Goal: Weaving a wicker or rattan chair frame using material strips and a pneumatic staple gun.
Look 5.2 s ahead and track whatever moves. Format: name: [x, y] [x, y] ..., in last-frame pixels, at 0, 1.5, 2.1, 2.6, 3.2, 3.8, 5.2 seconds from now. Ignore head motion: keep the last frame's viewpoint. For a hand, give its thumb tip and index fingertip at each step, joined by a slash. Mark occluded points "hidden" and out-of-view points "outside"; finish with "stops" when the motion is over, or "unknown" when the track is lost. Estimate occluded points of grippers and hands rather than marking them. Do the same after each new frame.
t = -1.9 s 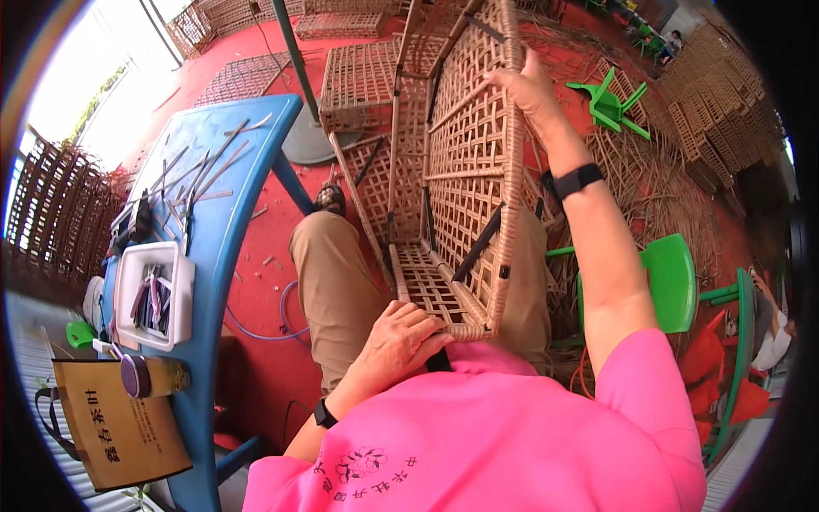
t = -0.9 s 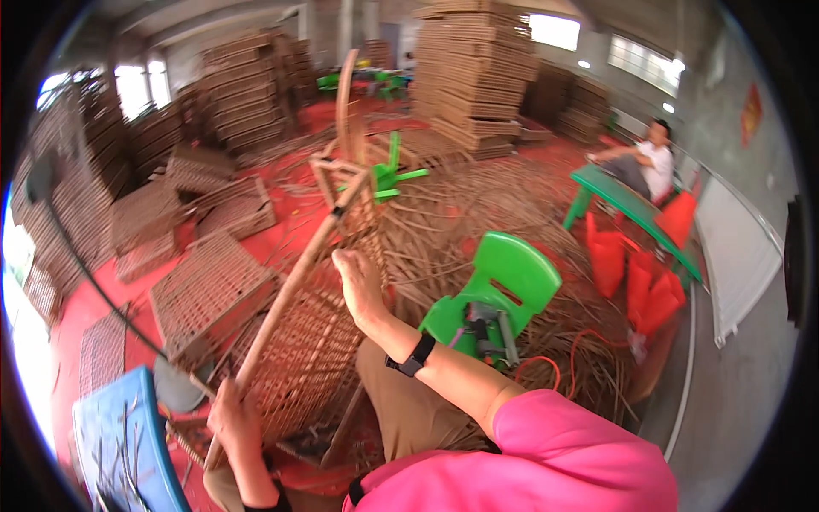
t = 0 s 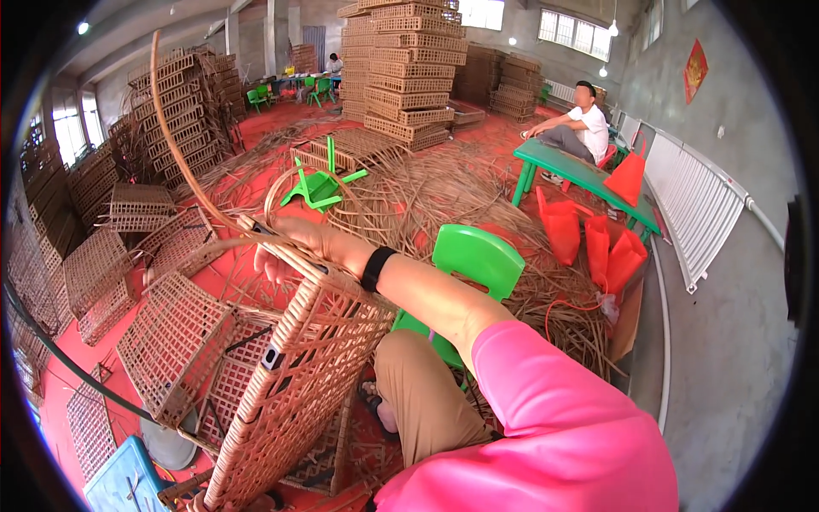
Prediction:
woven wicker basket frame with loose strip ends: [301, 378] [195, 395] [188, 394] stops
left hand: [231, 498]/[201, 490] [150, 411]/[130, 397] [166, 422]/[150, 407] [167, 426]/[152, 413] [164, 424]/[151, 411] [164, 419]/[151, 407] [160, 418]/[150, 406]
right hand: [264, 220]/[254, 248] [284, 444]/[275, 437] [288, 443]/[273, 433] [255, 446]/[260, 458] [264, 445]/[270, 458] stops

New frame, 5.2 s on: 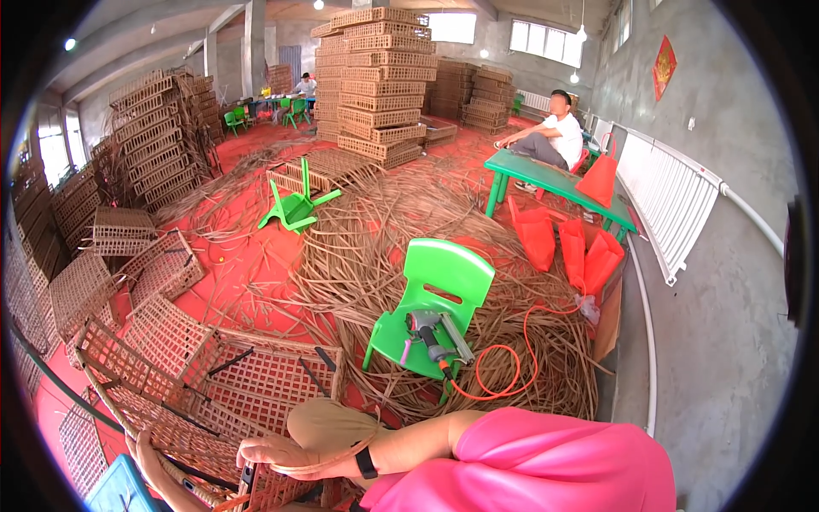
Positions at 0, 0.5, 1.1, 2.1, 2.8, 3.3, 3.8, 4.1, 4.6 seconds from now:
woven wicker basket frame with loose strip ends: [173, 412] [173, 411] [174, 411] [180, 426] [182, 420] [186, 431] [179, 424] hidden hidden
left hand: [148, 437]/[138, 426] [148, 437]/[137, 426] [147, 437]/[137, 426] [145, 433]/[135, 421] [138, 423]/[130, 413] stops
right hand: [243, 452]/[247, 468] [244, 453]/[246, 468] [244, 450]/[244, 467] [260, 406]/[234, 412] [410, 258]/[347, 238] [384, 270]/[340, 230] [358, 316]/[341, 226] [365, 298]/[342, 231] [376, 281]/[353, 233]

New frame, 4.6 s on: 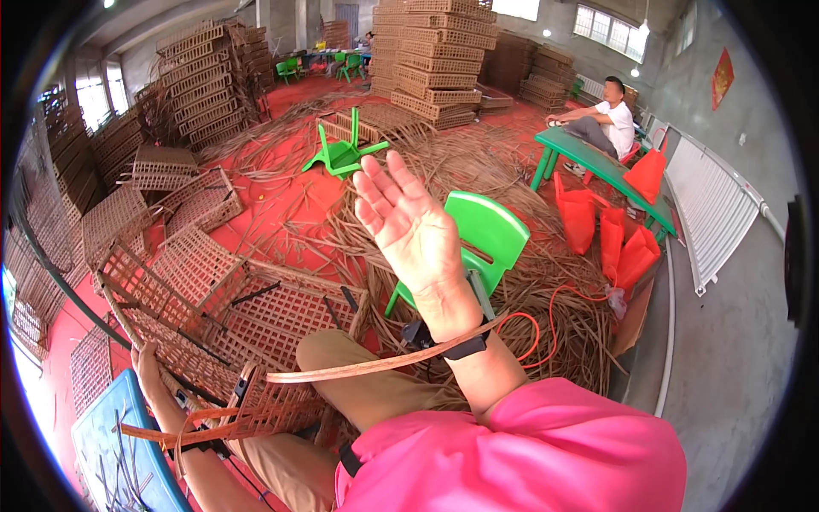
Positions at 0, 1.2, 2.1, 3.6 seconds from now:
right hand: [406, 198]/[390, 154] [421, 184]/[422, 163] [448, 164]/[462, 140] [267, 373]/[262, 379]

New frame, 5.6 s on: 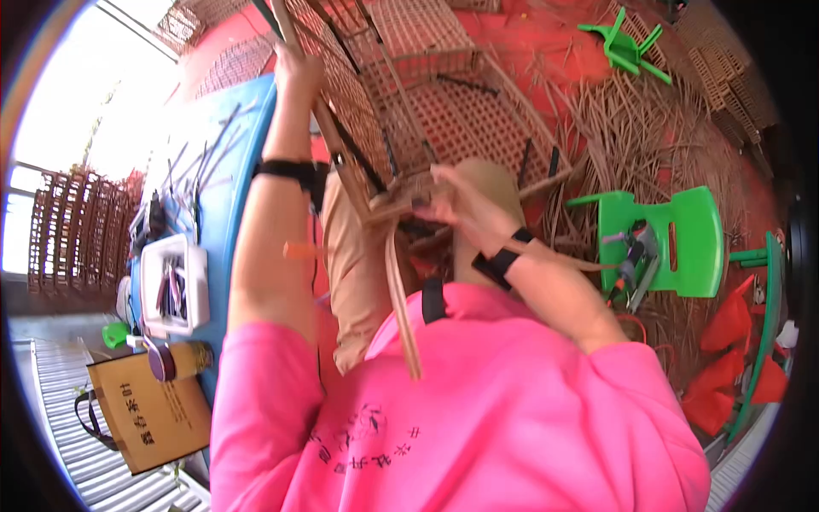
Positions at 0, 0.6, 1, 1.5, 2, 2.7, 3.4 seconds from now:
woven wicker basket frame with loose strip ends: [358, 109] [355, 106] [376, 112] [361, 53] [349, 54] stops
left hand: [309, 57]/[289, 51] [305, 49]/[281, 45] [324, 45]/[307, 35] [327, 53]/[310, 44] [317, 56]/[296, 50] [303, 51]/[282, 41] [298, 57]/[277, 46]
right hand: [439, 167]/[418, 179] [424, 156]/[401, 167] [451, 177]/[443, 174] [390, 185]/[405, 182] [379, 192]/[405, 195] [360, 172]/[389, 181] [343, 185]/[371, 193]

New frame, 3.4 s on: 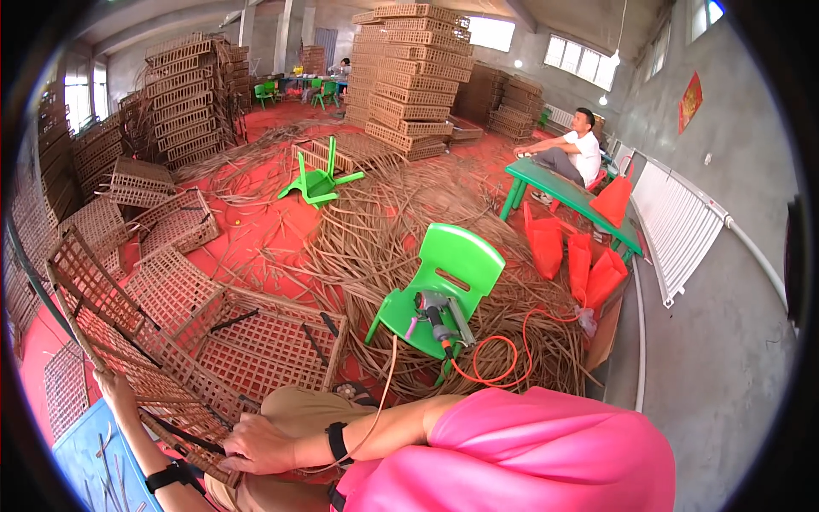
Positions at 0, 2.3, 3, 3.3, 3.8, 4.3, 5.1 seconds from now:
woven wicker basket frame with loose strip ends: [143, 356] [150, 388] [167, 428] [165, 423] [172, 405] [171, 408] [163, 404]
right hand: [222, 463]/[243, 456] [250, 443]/[263, 440] [260, 458]/[241, 452] [273, 492]/[260, 493] [266, 477]/[272, 482] [228, 462]/[219, 461] [203, 470]/[210, 487]

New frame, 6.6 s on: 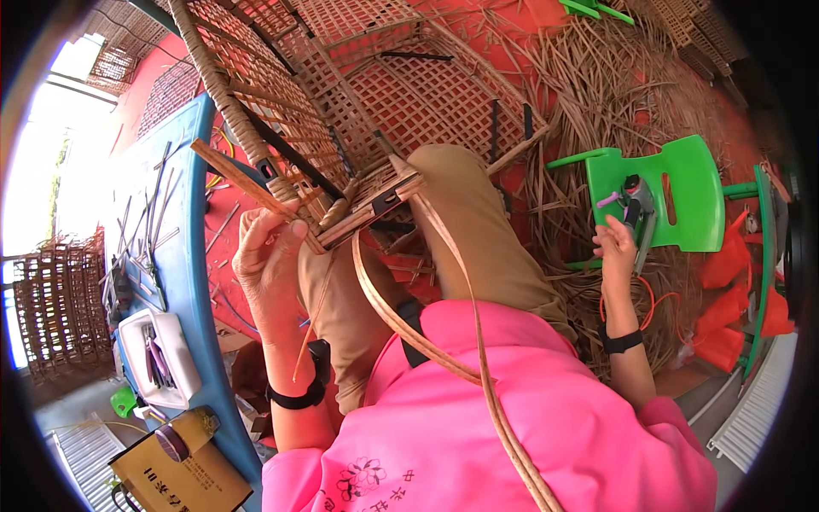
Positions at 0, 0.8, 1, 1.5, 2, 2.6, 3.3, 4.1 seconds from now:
left hand: [299, 230]/[287, 210] [411, 218]/[380, 165] [409, 218]/[378, 165] [412, 219]/[379, 162] [411, 218]/[380, 163] [410, 217]/[379, 161] [405, 217]/[379, 164] [380, 223]/[372, 162]
right hand: [596, 227]/[602, 212] [554, 268]/[535, 240] [637, 245]/[584, 186] [455, 230]/[444, 239] [468, 250]/[456, 260] [466, 249]/[455, 258] [442, 230]/[431, 235] [435, 229]/[434, 243]

